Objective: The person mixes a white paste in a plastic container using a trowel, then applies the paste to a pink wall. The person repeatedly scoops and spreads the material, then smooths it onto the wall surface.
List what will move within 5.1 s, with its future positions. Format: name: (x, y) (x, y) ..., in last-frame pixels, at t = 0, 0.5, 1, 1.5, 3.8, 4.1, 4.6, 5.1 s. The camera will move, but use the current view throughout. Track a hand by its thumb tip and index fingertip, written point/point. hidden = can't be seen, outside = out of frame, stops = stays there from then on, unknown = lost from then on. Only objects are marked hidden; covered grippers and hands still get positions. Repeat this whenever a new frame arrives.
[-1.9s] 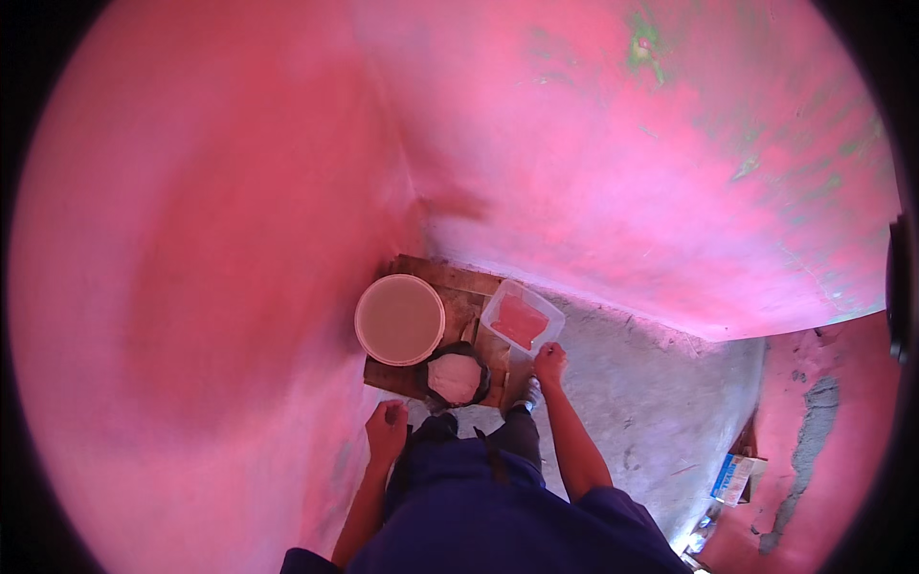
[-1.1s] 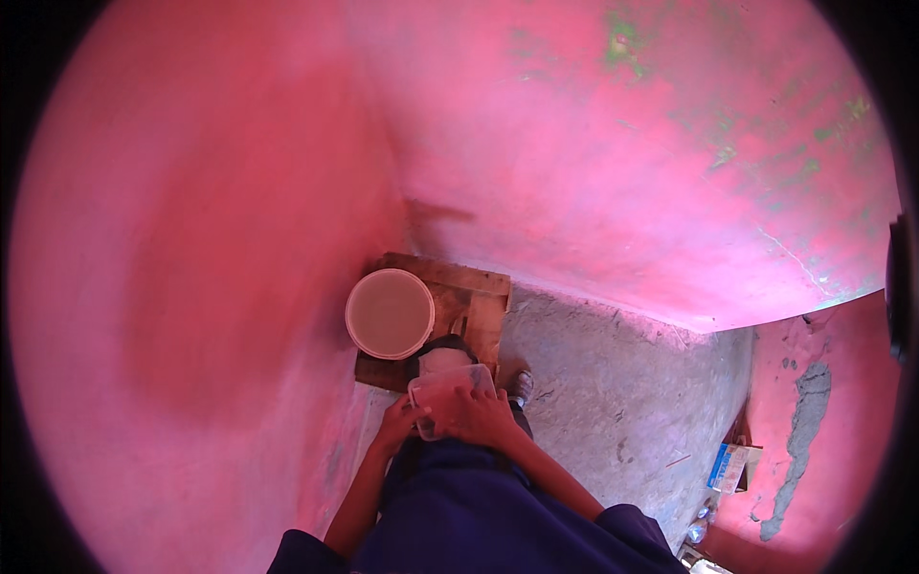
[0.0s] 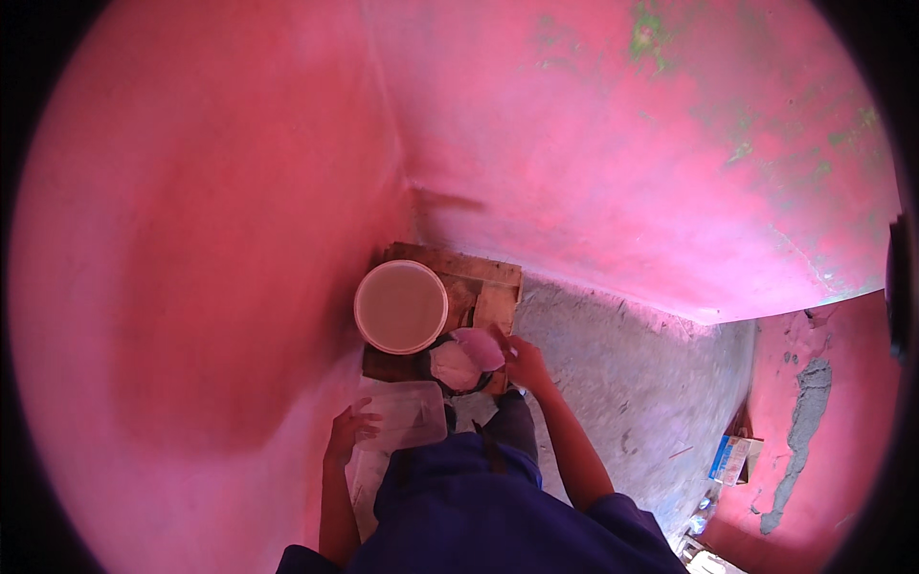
clear rectangular plastic container: (401, 415) (429, 427) (443, 430) (445, 430) (444, 435) (453, 432) stops
flat red plastic scraper: (480, 347) (462, 354) (451, 353) (452, 353) (464, 360) (460, 358) (466, 360) (471, 360)
left hand: (368, 419)/(370, 401) (397, 416)/(409, 396) (417, 410)/(430, 391) (421, 407)/(433, 398) (422, 418)/(428, 391) (431, 416)/(442, 399) (426, 419)/(436, 396) (427, 426)/(441, 396)
right hand: (506, 353)/(506, 344) (488, 360)/(479, 344) (472, 364)/(467, 349) (472, 360)/(468, 347) (479, 360)/(481, 357) (477, 360)/(479, 358) (486, 363)/(487, 361) (491, 365)/(489, 363)

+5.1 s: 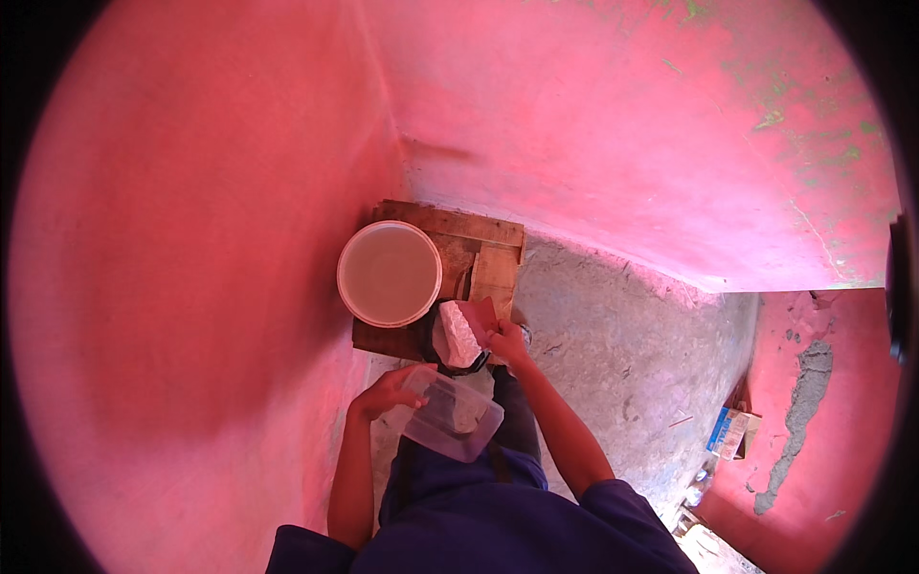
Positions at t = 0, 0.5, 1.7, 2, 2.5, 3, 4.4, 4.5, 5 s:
clear rectangular plastic container: (449, 413) (420, 413) (452, 375) (448, 375) (454, 376) (421, 388) (446, 394) (445, 395) (437, 399)
flat red plastic scraper: (468, 324) (471, 323) (440, 374) (444, 371) (444, 379) (497, 323) (457, 318) stops
left hand: (420, 402)/(435, 368) (384, 394)/(392, 371) (403, 348)/(421, 348) (399, 351)/(420, 353) (408, 351)/(425, 350) (374, 371)/(385, 365) (429, 361)/(437, 363) (427, 363)/(436, 362) (412, 369)/(420, 366)
right hand: (489, 331)/(488, 329) (493, 330)/(489, 330) (473, 392)/(465, 370) (485, 400)/(474, 376) (478, 406)/(467, 386) (521, 337)/(517, 326) (475, 328)/(474, 324) (479, 330)/(478, 321) (476, 338)/(471, 321)

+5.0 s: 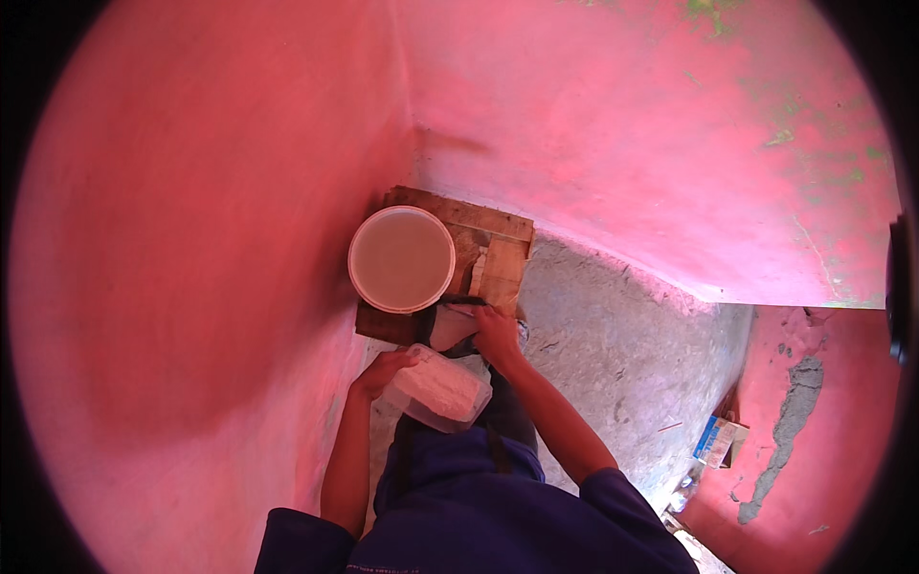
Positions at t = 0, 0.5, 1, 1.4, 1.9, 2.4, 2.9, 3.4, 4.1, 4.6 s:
clear rectangular plastic container: (438, 389) (441, 389) (443, 389) (444, 386) (442, 385) (450, 393) (434, 396) (431, 389) (451, 360) (454, 361)
flat red plastic scraper: (462, 311) (454, 316) (459, 318) (469, 320) (466, 320) (470, 317) (471, 315) (473, 314) (474, 320) (460, 359)
left hand: (415, 357)/(422, 355) (416, 359)/(426, 352) (422, 359)/(429, 350) (420, 361)/(427, 345) (416, 364)/(423, 346) (421, 390)/(433, 355) (402, 394)/(412, 362) (386, 362)/(406, 359) (405, 331)/(433, 333) (402, 327)/(437, 330)
right hand: (479, 329)/(475, 313) (468, 327)/(463, 317) (472, 319)/(470, 313) (485, 321)/(485, 314) (487, 321)/(489, 315) (491, 319)/(492, 322) (491, 316)/(491, 319) (496, 316)/(497, 319) (499, 323)/(499, 327) (497, 391)/(486, 368)

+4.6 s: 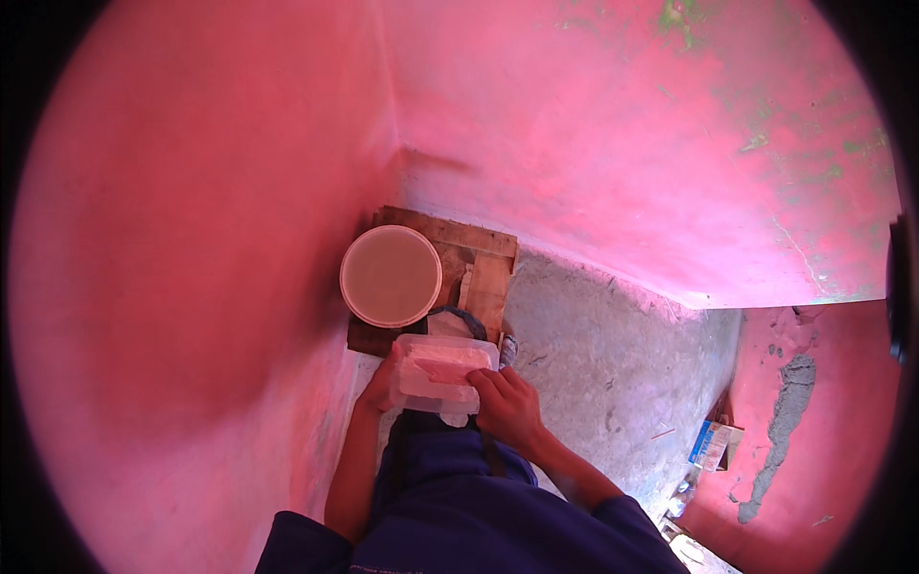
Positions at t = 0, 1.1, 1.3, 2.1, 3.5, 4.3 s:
flat red plastic scraper: (449, 370) (453, 376) (452, 368) (444, 377) (445, 362) (436, 354)
right hand: (486, 401)/(474, 378) (488, 397)/(480, 380) (484, 391)/(475, 375) (486, 393)/(474, 378) (490, 383)/(475, 365) (482, 373)/(465, 357)

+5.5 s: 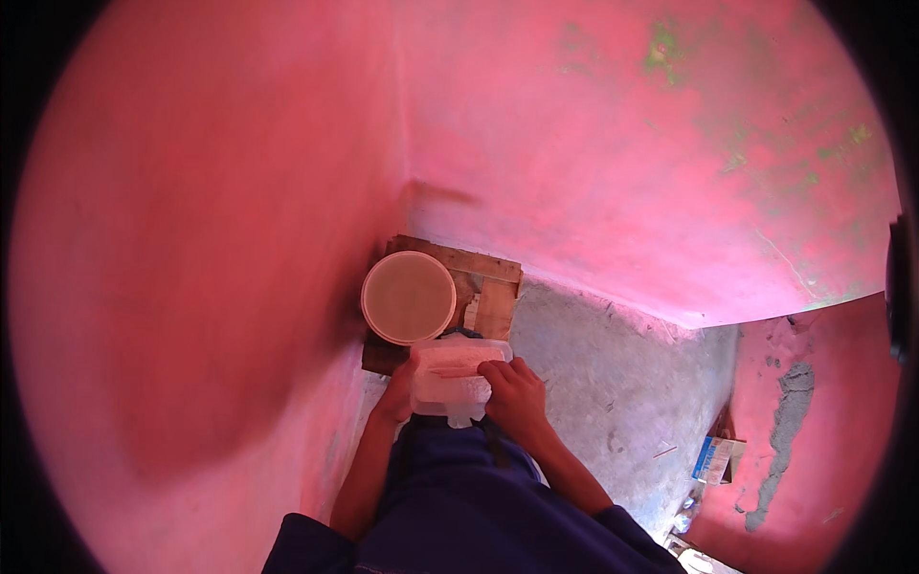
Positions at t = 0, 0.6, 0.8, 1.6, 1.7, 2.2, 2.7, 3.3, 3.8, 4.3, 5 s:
clear rectangular plastic container: (458, 379) (435, 391) (421, 398) (382, 394) (380, 393) (358, 385) (372, 372) (383, 373) (390, 369) stops
flat red plastic scraper: (457, 372) (437, 365) (422, 374) (364, 369) (359, 369) (332, 360) (344, 347) (358, 345) (366, 340) (366, 334) (373, 340)
small translucent plastic cup: hidden hidden hidden (404, 303) (402, 301) (403, 303) (394, 319) (395, 320) (399, 316) (403, 306) (422, 302)
left hand: (412, 348)/(440, 348) (387, 366)/(417, 363) (369, 379)/(402, 374) (329, 395)/(359, 381) (326, 398)/(355, 383) (303, 403)/(326, 377) (313, 386)/(336, 360) (332, 377)/(360, 350) (338, 371)/(368, 346) (339, 367)/(370, 341) (335, 381)/(363, 356)
right hand: (497, 386)/(484, 371) (464, 357)/(467, 338) (468, 300)/(468, 294) (409, 294)/(416, 290) (409, 293)/(415, 287) (420, 292)/(429, 287) (407, 313)/(418, 308) (406, 332)/(416, 330) (411, 330)/(421, 329) (418, 331)/(425, 331) (440, 296)/(449, 293)

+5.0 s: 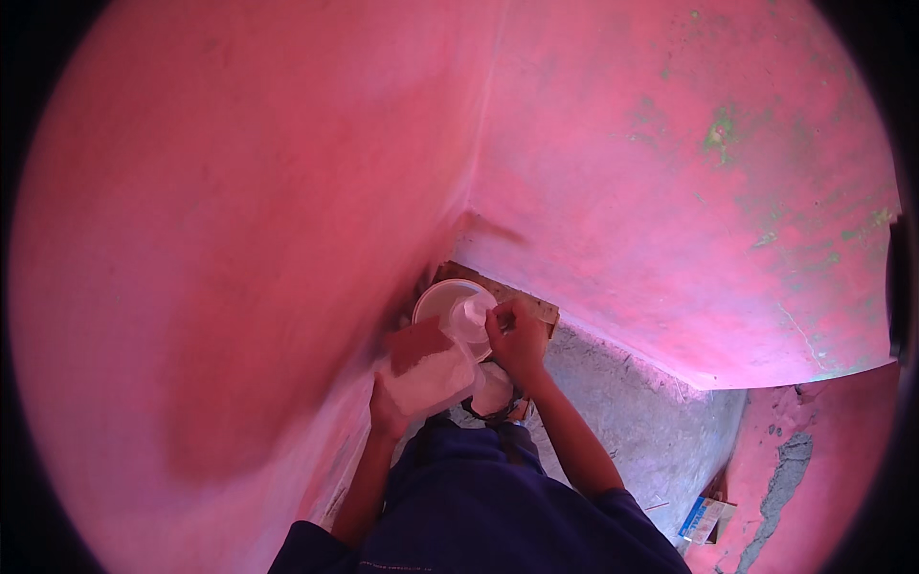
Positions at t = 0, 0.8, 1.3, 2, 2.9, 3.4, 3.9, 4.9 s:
clear rectangular plastic container: (427, 375) (447, 411) (518, 400) (628, 405) (676, 404) (683, 364) (693, 351) (701, 353)
flat red plastic scraper: (416, 344) (452, 374) (550, 369) (669, 392) (711, 392) (714, 355) (731, 334) (724, 342)
left hand: (376, 372)/(402, 357) (389, 386)/(423, 377) (439, 387)/(493, 365) (604, 408)/(622, 384) (662, 403)/(670, 387) (668, 357)/(676, 348) (684, 342)/(688, 332) (693, 348)/(695, 335)
right hand: (488, 315)/(496, 314) (500, 353)/(485, 358) (566, 403)/(550, 392) (683, 399)/(690, 388) (714, 404)/(717, 403) (719, 370)/(722, 368) (736, 350)/(739, 347) (730, 355)/(732, 353)

